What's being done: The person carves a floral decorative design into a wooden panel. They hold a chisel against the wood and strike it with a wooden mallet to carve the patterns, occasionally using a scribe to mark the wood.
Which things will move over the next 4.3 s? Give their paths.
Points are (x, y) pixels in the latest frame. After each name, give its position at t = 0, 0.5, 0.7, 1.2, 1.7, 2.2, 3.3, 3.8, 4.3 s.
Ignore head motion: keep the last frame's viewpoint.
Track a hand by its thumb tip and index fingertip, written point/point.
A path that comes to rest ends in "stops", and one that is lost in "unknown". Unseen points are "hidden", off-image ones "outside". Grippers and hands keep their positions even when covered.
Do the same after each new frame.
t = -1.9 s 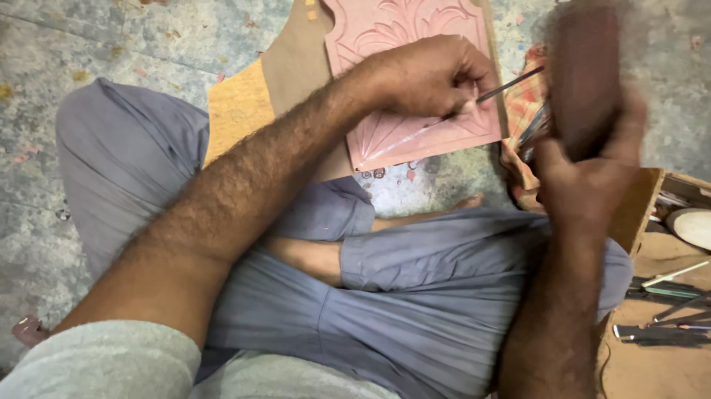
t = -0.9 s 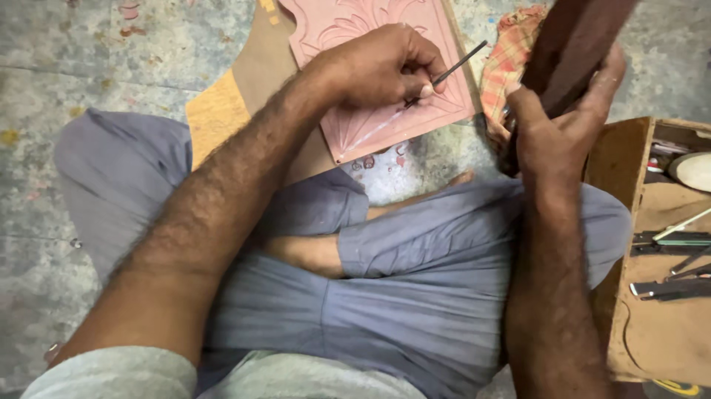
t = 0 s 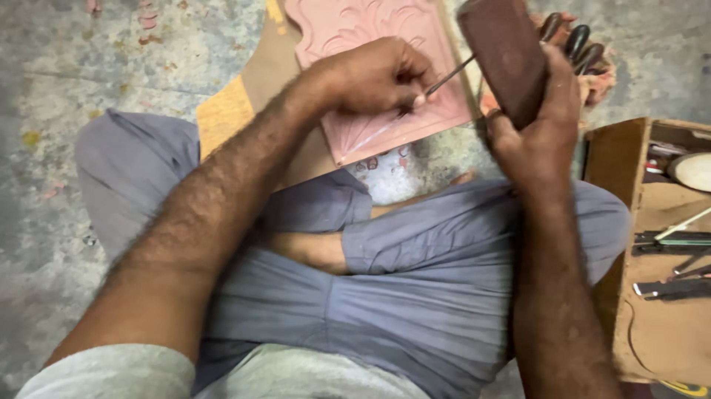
thin metal chisel: (438, 84) (438, 86) (436, 88) (431, 93) (256, 12) (228, 43) (451, 42) (452, 49) (451, 55)
dark wooden block mallet: (507, 60) (559, 56) (553, 58) (486, 65) (472, 67) (469, 25) (570, 16) (591, 9) (585, 12)
pink carved panel on backing board: (380, 64) (380, 64) (380, 64) (380, 64) (386, 54) (369, 44) (370, 51) stops
left hand: (424, 104)/(431, 102) (418, 106)/(427, 104) (420, 108)/(429, 107) (417, 113)/(422, 113) (270, 22)/(271, 21) (241, 46)/(245, 45) (439, 73)/(452, 55) (439, 83)/(449, 71) (440, 85)/(448, 76)
right hand: (504, 109)/(564, 51) (501, 106)/(565, 48) (508, 105)/(577, 46) (477, 117)/(517, 56) (456, 117)/(495, 67) (451, 83)/(489, 33) (533, 74)/(594, 20) (540, 65)/outside (532, 71)/outside

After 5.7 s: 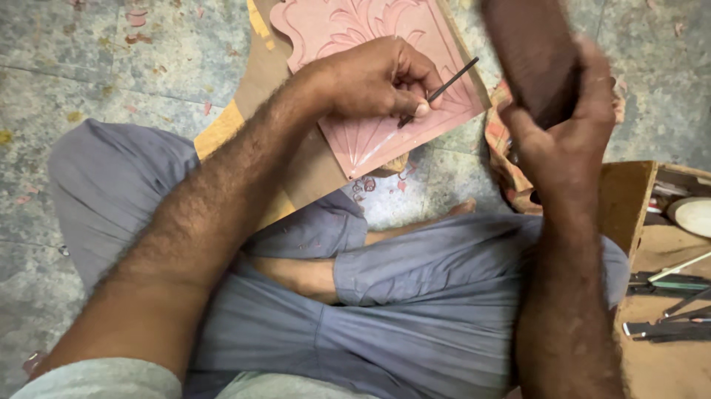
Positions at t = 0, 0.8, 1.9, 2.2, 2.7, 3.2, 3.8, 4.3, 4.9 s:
thin metal chisel: (439, 91) (438, 88) (442, 77) (443, 85) (439, 86) (442, 92) (434, 95) (422, 101) (415, 102)
dark wooden block mallet: (535, 59) (565, 60) (541, 55) (550, 56) (571, 56) (553, 64) (567, 64) (493, 68) (501, 66)
left hand: (426, 114)/(434, 109) (425, 112)/(430, 110) (435, 102)/(442, 96) (434, 109)/(441, 105) (427, 111)/(433, 107) (428, 114)/(436, 112) (420, 116)/(427, 115) (414, 119)/(419, 118) (406, 121)/(411, 122)
right hand: (510, 104)/(579, 41) (508, 105)/(584, 42) (506, 111)/(564, 51) (510, 110)/(577, 50) (512, 105)/(581, 45) (507, 106)/(577, 45) (507, 103)/(580, 44) (493, 110)/(551, 50) (478, 115)/(536, 55)

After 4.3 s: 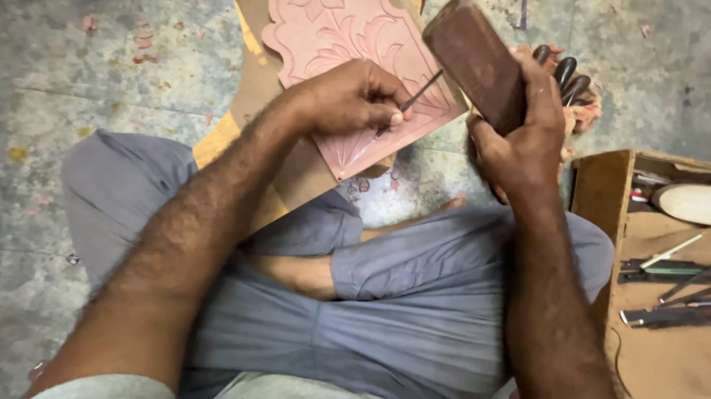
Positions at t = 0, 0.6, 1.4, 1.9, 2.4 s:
thin metal chisel: (410, 102) (404, 103) (398, 111) stops
dark wooden block mallet: (478, 67) (487, 63) (481, 75) (463, 87) (453, 87)
left hand: (402, 120)/(408, 118) (395, 123)/(401, 123) (388, 130)/(395, 130) stops
right hand: (481, 108)/(533, 45) (467, 113)/(521, 51) (464, 123)/(523, 63) (456, 128)/(509, 71) (450, 129)/(498, 70)

